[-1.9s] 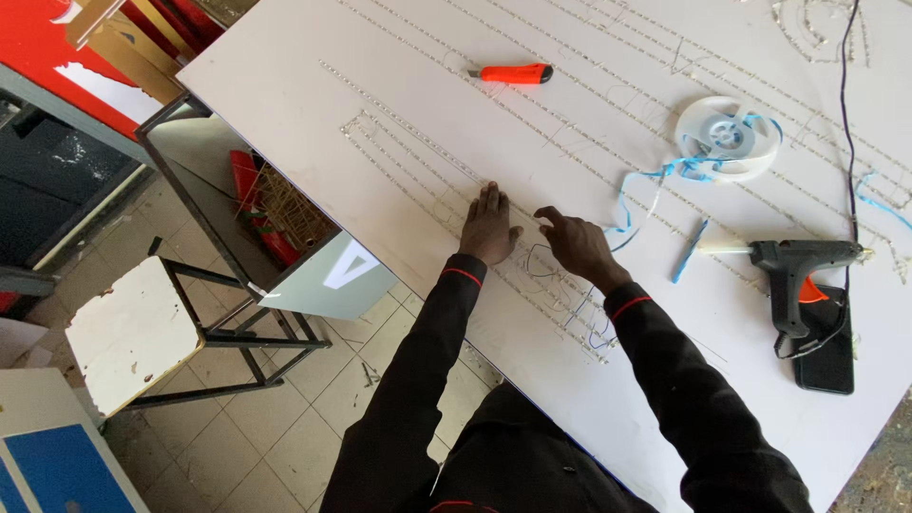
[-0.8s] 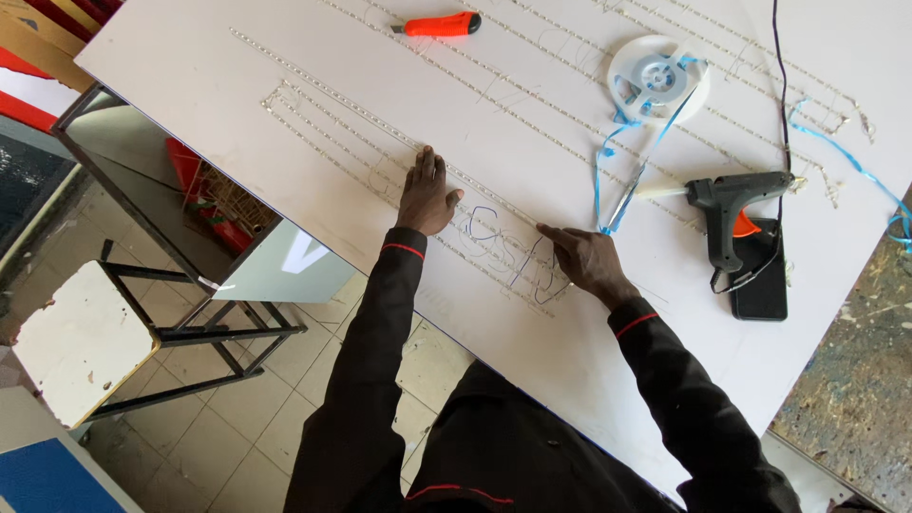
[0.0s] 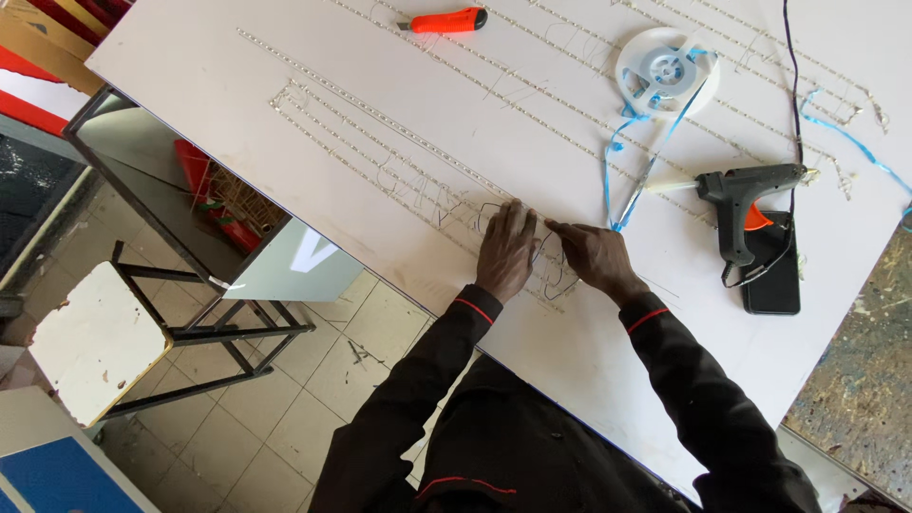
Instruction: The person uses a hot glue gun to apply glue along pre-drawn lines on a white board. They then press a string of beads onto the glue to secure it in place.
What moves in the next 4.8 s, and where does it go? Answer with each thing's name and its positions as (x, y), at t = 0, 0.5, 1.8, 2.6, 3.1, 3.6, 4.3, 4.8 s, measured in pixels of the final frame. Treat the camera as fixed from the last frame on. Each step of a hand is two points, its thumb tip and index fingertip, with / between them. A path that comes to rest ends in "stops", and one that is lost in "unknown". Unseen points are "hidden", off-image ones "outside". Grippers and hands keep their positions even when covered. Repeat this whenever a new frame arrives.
white plastic reel: (665, 71) (666, 95) (673, 155) stops
white bead-like LED strip: (436, 151) (446, 156) (454, 162) (478, 177) (499, 188) (500, 189) (511, 191) (509, 189)
tangled blue backing tape: (610, 157) (681, 191) (713, 184) (713, 184) (713, 184) (713, 184) (713, 184) (698, 202)
left hand: (538, 239)/(534, 211) (539, 243)/(541, 215) (549, 237)/(541, 214) (548, 244)/(542, 216) (599, 286)/(601, 256) (606, 284)/(606, 257) stops
right hand: (568, 236)/(550, 226) (698, 232)/(706, 240) (652, 268)/(644, 248) (680, 299)/(666, 296) (699, 311)/(684, 304) (715, 325)/(705, 313) (742, 327)/(739, 327) (755, 322)/(750, 302)

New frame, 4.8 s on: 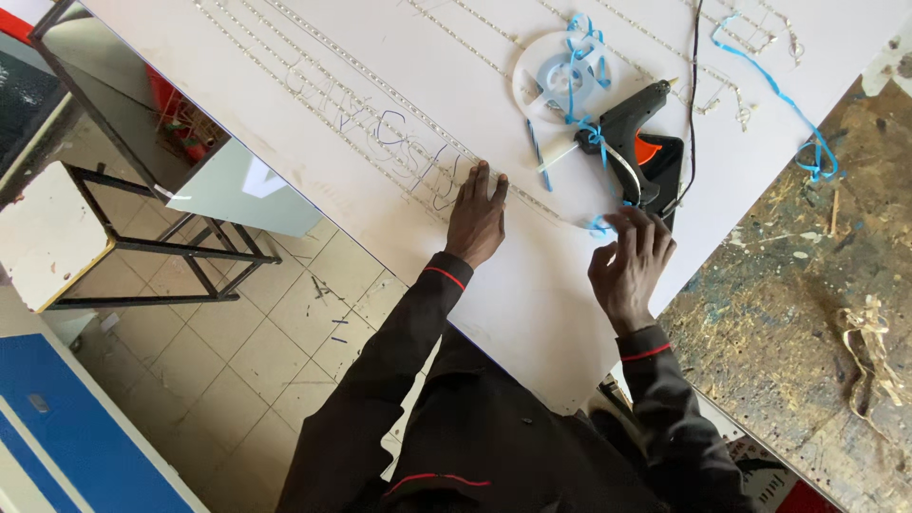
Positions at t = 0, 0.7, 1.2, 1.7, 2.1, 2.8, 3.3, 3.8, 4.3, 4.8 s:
orange utility knife: outside outside outside outside outside outside (478, 50) (478, 200) (494, 197) (512, 192)
white bead-like LED strip: (390, 91) (390, 93) (390, 88) (391, 91) (359, 74) stops
tangled blue backing tape: (586, 125) (597, 151) stops
left hand: (500, 204)/(505, 178) (504, 211)/(511, 181) (541, 239)/(549, 211) (568, 271)/(564, 225) (499, 168)/(505, 150) (401, 65)/(385, 23) (391, 64)/(386, 32) (386, 168)/(405, 146) (392, 8)/outside outside
right hand: (618, 245)/(607, 220) (574, 234)/(566, 225) (577, 231)/(572, 226) (576, 231)/(572, 234) (529, 193)/(525, 182) outside (500, 58)/(506, 53) (481, 209)/(500, 203) (499, 207)/(521, 206) (519, 213)/(539, 217)

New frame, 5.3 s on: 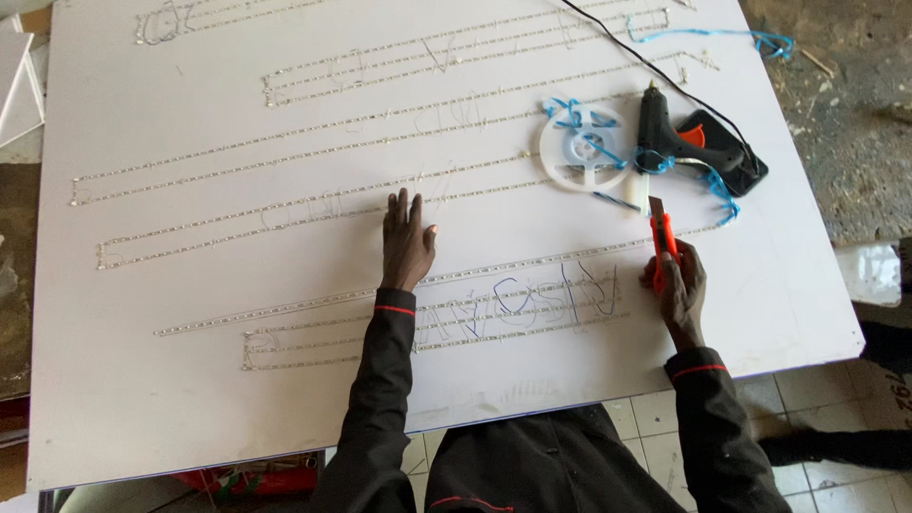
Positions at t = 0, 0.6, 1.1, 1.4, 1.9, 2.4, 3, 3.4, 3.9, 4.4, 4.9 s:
orange utility knife: (663, 244) (725, 248) (812, 232) (829, 219) (788, 258) (793, 271) (794, 265) (794, 258) (774, 259) (791, 261) (782, 261)
white bead-like LED strip: (442, 278) (442, 278) (442, 278) (442, 278) (467, 277) (463, 276) (453, 279) (460, 276) (451, 277) stops
left hand: (434, 227)/(418, 196) (497, 301)/(484, 276) (543, 320)/(533, 295) (555, 297)/(546, 277) (654, 240)/(653, 232) (671, 226)/(678, 226) (679, 226)/(676, 224) (680, 228)/(678, 229) (678, 226)/(674, 224) (685, 228)/(684, 226) (682, 229)/(682, 226)
right hand: (664, 251)/(660, 239) (699, 252)/(707, 240) (780, 234)/(787, 239) (797, 225)/(805, 232) (740, 267)/(755, 252) (732, 287)/(738, 251) (733, 285)/(728, 250) (734, 286)/(727, 252) (728, 292)/(718, 266) (736, 289)/(735, 256) (733, 290)/(727, 256)

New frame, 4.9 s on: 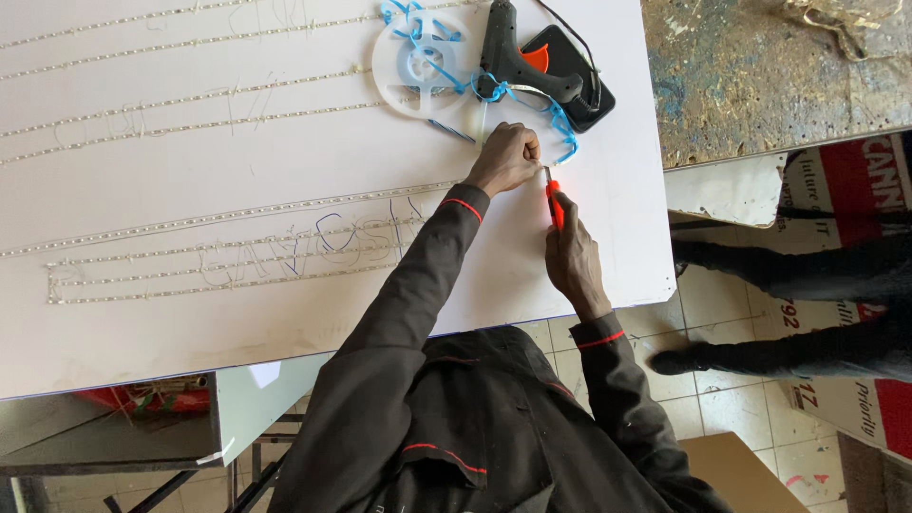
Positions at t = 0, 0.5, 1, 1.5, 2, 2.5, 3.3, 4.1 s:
orange utility knife: (556, 205) (555, 205) (557, 213) (588, 222) (597, 182) (635, 62) (637, 3) (618, 33)
tangled blue backing tape: (487, 87) (487, 87) (487, 87) (492, 86) (491, 89) (482, 76) (473, 77) (459, 73)
left hand: (535, 164)/(533, 162) (536, 165)/(534, 162) (539, 167)/(539, 163) (546, 138)/(545, 133) (535, 157)/(547, 112) (541, 124)/(526, 133) (519, 127)/(508, 109) (437, 150)/(440, 144)
right hand: (555, 232)/(554, 197) (554, 231)/(551, 198) (554, 236)/(554, 204) (574, 233)/(597, 205) (591, 179)/(607, 159) (638, 40)/(620, 70) (633, 29)/outside (522, 112)/(529, 38)

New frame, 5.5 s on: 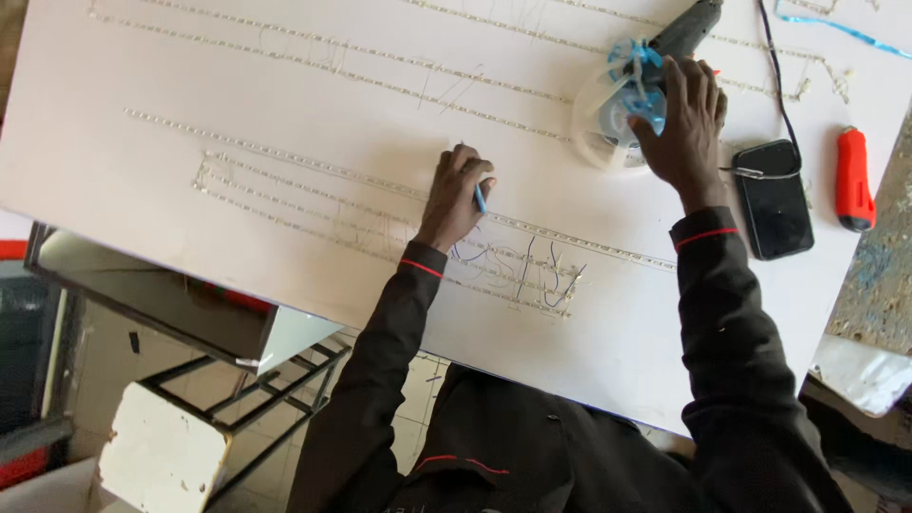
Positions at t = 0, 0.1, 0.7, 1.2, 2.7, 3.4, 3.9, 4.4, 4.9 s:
orange utility knife: (852, 178) (852, 178) (852, 178) (860, 176) outside stops
white plastic reel: (624, 114) (626, 116) (627, 125) (622, 131) (571, 85) (561, 79) (673, 71) (521, 184) (637, 197)
black hot glue gun: (680, 43) (681, 52) (671, 66) (671, 66) outside outside stops
black smartphone: (772, 200) (772, 200) (772, 200) (801, 190) (890, 187) stops
blue pen: (475, 188) (470, 179) (574, 157) (560, 179) (551, 162) (545, 170) (422, 131) (413, 155) (413, 155)
tangled blue backing tape: (638, 83) (639, 84) (687, 57) (687, 57) (687, 57) (687, 57) (703, 44) (629, 89) (613, 119)
left hand: (491, 181)/(492, 172) (482, 175)/(484, 167) (575, 179)/(584, 153) (586, 172)/(575, 160) (566, 147)/(559, 141) (561, 142)/(555, 135) (434, 127)/(427, 101) (456, 148)/(475, 131) (550, 226)/(542, 198)
right hand: (633, 122)/(669, 61) (635, 128)/(677, 67) (657, 187)/(659, 166) (747, 210)/(833, 164) outside (620, 115)/(620, 94) (695, 106)/(697, 97) (571, 176)/(570, 156) (678, 183)/(686, 172)

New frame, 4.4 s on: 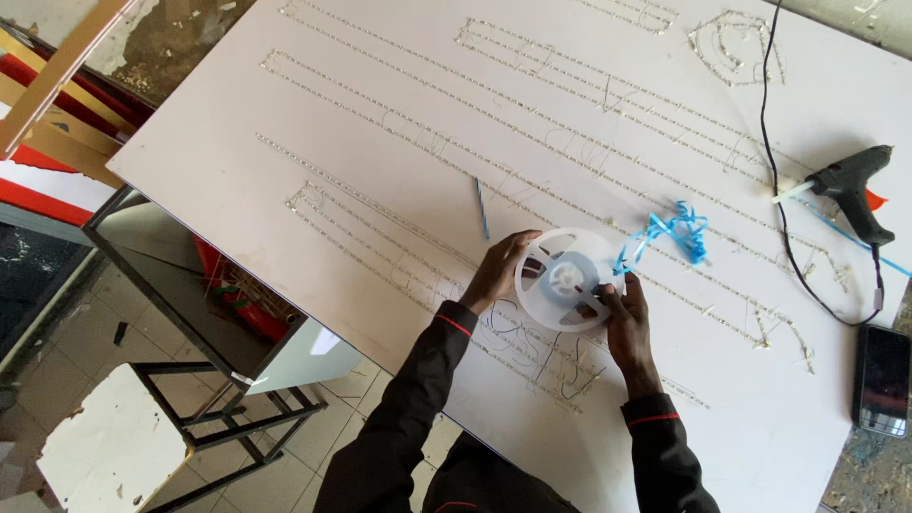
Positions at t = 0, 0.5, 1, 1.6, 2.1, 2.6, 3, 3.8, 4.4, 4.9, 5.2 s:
white plastic reel: (567, 279) (661, 320) (710, 412) (705, 403) (746, 365) (813, 297) (788, 222) (731, 191) stops
tangled blue backing tape: (670, 232) (647, 255) stops
left hand: (523, 235)/(539, 228) (584, 321)/(583, 296) (555, 395)/(546, 379) (491, 407)/(455, 403) (512, 423)/(476, 425) (591, 410)/(559, 403) (751, 354)/(716, 326) (762, 338)/(721, 315) stops
right hand: (609, 287)/(610, 270) (700, 320)/(707, 313) (746, 385)/(740, 361) (743, 376)/(730, 364) (798, 336)/(778, 325) (879, 269)/(862, 279) (852, 215)/(848, 195) (742, 255)/(746, 224) (737, 257)/(739, 237) stops

